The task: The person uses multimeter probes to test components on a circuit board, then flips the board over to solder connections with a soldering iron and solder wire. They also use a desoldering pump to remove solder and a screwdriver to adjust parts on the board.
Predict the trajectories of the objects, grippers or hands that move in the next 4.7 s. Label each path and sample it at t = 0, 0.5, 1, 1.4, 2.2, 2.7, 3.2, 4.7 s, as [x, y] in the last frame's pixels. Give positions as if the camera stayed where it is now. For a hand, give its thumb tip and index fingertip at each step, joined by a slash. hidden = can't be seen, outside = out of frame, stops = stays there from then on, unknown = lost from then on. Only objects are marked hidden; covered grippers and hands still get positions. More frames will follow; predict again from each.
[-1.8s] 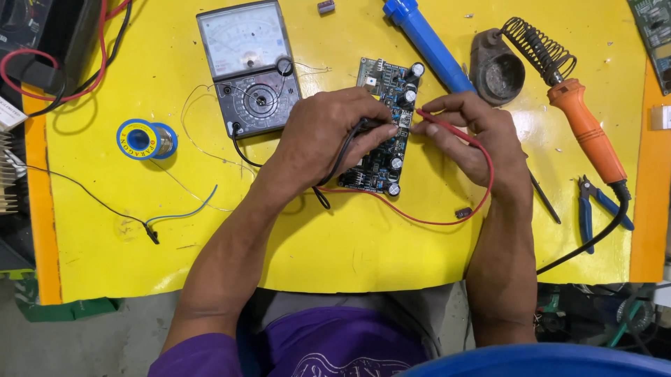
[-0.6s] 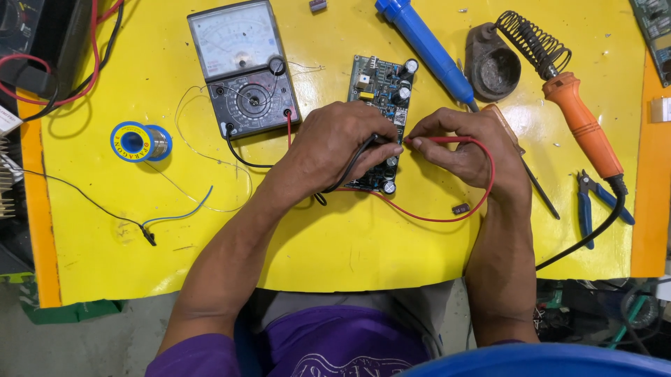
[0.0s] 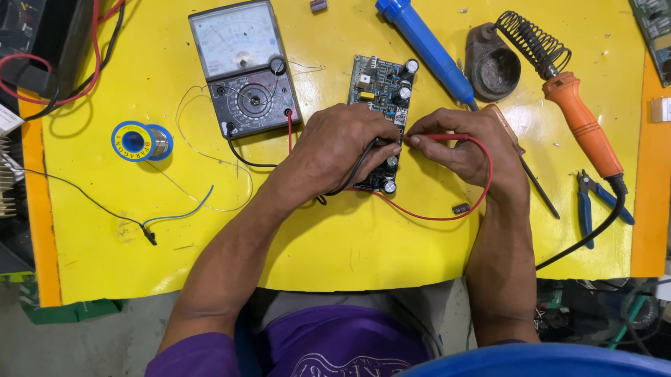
red multimeter probe: [438, 137] [436, 138] [433, 138] [429, 147] [421, 146] [419, 145] [418, 140] [436, 106]
black multimeter probe: [380, 141] [379, 141] [379, 141] [353, 124] [371, 146] [373, 150] [371, 152] [346, 134]
left hand: [397, 146]/[396, 145] [395, 146]/[397, 146] [395, 144]/[396, 143] [377, 136]/[378, 129] [385, 148]/[380, 147] [387, 146]/[377, 151] [389, 143]/[378, 146] [338, 128]/[357, 112]
right hand: [410, 138]/[406, 129] [413, 140]/[409, 131] [412, 140]/[408, 131] [407, 154]/[405, 142] [399, 150]/[394, 142] [397, 147]/[396, 140] [399, 142]/[395, 132] [437, 125]/[419, 96]

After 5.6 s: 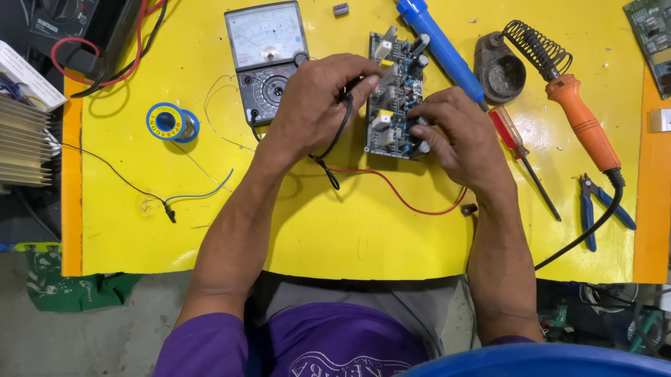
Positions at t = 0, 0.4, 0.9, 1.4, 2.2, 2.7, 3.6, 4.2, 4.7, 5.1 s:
blue circuit board with components: [397, 96] [416, 72] [429, 60] [451, 51] [411, 61] [396, 74] [401, 73] [388, 77] stops
black multimeter probe: [350, 92] [405, 200] [428, 187] [430, 213] [370, 87] [358, 90] [375, 119] [341, 122] stops
blue desoldering pump: [436, 42] [436, 42] [436, 42] [436, 42] [436, 42] [436, 42] [431, 46] [383, 41] [260, 38] [363, 106]
small yellow box capacitor: [385, 113] [407, 85] [428, 66] hidden hidden hidden hidden hidden hidden hidden
left hand: [377, 80]/[381, 74] [456, 183]/[428, 173] [463, 218]/[476, 207] [449, 218]/[449, 201] [344, 78]/[343, 36] [360, 97]/[364, 47] [385, 113]/[379, 81] [398, 77]/[379, 3] [258, 8]/outside [389, 125]/[378, 103]
right hand: [412, 127]/[413, 112] [439, 104]/[435, 89] [456, 95]/[446, 81] [472, 81]/[472, 59] [421, 121]/[414, 101] [448, 133]/[433, 91] [442, 106]/[456, 91] [433, 119]/[431, 100] [498, 97]/[469, 117] [597, 146]/[606, 108]

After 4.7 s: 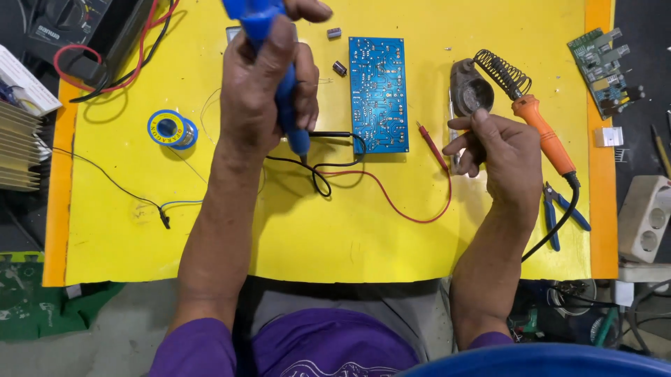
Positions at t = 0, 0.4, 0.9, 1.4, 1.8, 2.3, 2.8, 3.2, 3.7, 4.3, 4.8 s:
blue desoldering pump: [275, 52] [337, 130] [345, 157] [334, 188] [301, 138] [313, 55] [308, 36] [311, 38] [302, 40] [313, 43] [325, 40]
orange soldering iron: [539, 125] [539, 125] [607, 173] [463, 153] [619, 111] [494, 137] [492, 136] [489, 136] stops
left hand: [287, 26]/[320, 17] [387, 133]/[376, 113] [372, 155]/[369, 150] [392, 180]/[404, 175] [362, 151]/[360, 126] outside/[309, 10] [294, 28]/[337, 40] [303, 35]/[330, 20] [303, 33]/[329, 35] [304, 39]/[325, 15] [325, 40]/[336, 14]
right hand: [479, 109]/[453, 128] [562, 151]/[566, 120] [613, 188]/[622, 169] [475, 181]/[467, 136] [601, 131]/[629, 94] [487, 121]/[489, 136] [485, 120]/[489, 137] [480, 120]/[475, 129] [476, 125]/[476, 126] [473, 132]/[473, 129] [474, 131]/[474, 128]

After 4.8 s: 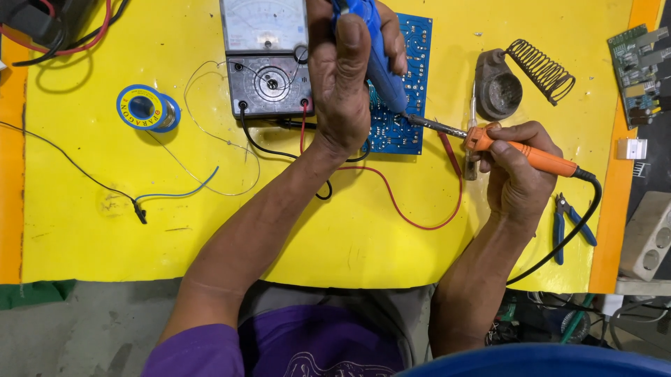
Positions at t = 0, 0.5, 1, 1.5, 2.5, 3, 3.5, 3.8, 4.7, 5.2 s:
blue desoldering pump: [371, 46] [349, 37] [389, 169] [363, 125] [307, 52] [363, 56] [366, 61] [366, 61] [361, 56] [372, 59]
orange soldering iron: [507, 148] [609, 155] [539, 159] [583, 163] [520, 156] [519, 155] [516, 152] [513, 160] [520, 162] [513, 162]
left hand: [353, 27]/outside [405, 41]/[363, 31] [423, 167]/[431, 155] [366, 135]/[382, 112] [242, 37]/[301, 19] [336, 42]/outside [348, 58]/[361, 27] [345, 54]/[355, 2] [315, 41]/outside [349, 47]/outside
right hand: [498, 142]/[498, 139] [630, 180]/[632, 143] [554, 191]/[551, 149] [604, 153]/[580, 147] [521, 143]/[514, 155] [523, 140]/[516, 153] [515, 136]/[512, 153] [504, 148]/[499, 145] [517, 154]/[512, 152] [507, 149]/[504, 151]

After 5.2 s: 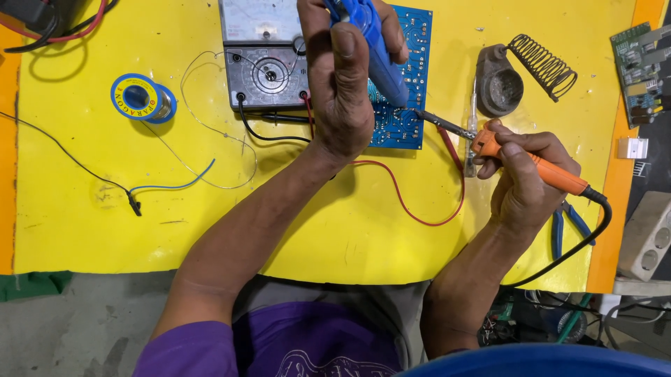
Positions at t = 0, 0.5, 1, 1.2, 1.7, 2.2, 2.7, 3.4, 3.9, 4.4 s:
blue circuit board with components: [396, 80] [396, 80] [396, 80] [396, 80] [396, 80] [396, 80] [396, 80] [411, 39] [418, 70] [392, 54]
blue desoldering pump: [371, 44] [371, 46] [369, 48] [372, 48] [370, 47] [321, 57] [298, 61] [383, 6] stops
orange soldering iron: [514, 157] [511, 158] [508, 161] [509, 161] [525, 164] [615, 186] [582, 149] stops
left hand: [347, 32]/outside [348, 33]/outside [340, 38]/outside [350, 35]/[367, 14] [343, 34]/[366, 4] outside/[232, 14] [324, 56]/[341, 8] [415, 112]/[424, 61] [394, 14]/[369, 55] [389, 11]/[377, 54]
right hand: [508, 145]/[505, 146] [504, 142]/[501, 149] [502, 150]/[500, 144] [502, 150]/[499, 144] [522, 150]/[516, 151] [648, 187]/[621, 172] [596, 128]/[583, 120] [462, 129]/[456, 140] [448, 118]/[451, 115] [410, 50]/[426, 31]

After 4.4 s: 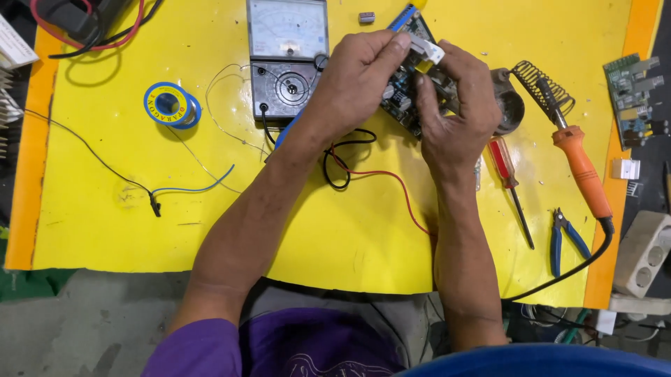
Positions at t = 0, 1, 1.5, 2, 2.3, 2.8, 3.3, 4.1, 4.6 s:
blue circuit board with components: [413, 75] [435, 89] [438, 95] [444, 97] [437, 90] [412, 62] [396, 39] [416, 57] [416, 57]
small yellow box capacitor: hidden hidden hidden hidden hidden hidden [409, 113] [429, 103] [435, 100]
left hand: [407, 37]/[393, 74] [428, 60]/[414, 90] [434, 69]/[410, 95] [445, 69]/[416, 97] [435, 58]/[411, 93] [390, 20]/[401, 53] [363, 16]/[360, 37] [422, 115]/[424, 98] [430, 104]/[430, 99]
right hand: [423, 71]/[439, 55] [444, 88]/[457, 84] [453, 96]/[459, 95] [467, 91]/[467, 101] [438, 92]/[458, 85] [437, 114]/[455, 88] [408, 123]/[413, 107] [426, 111]/[425, 95] [436, 101]/[433, 89]

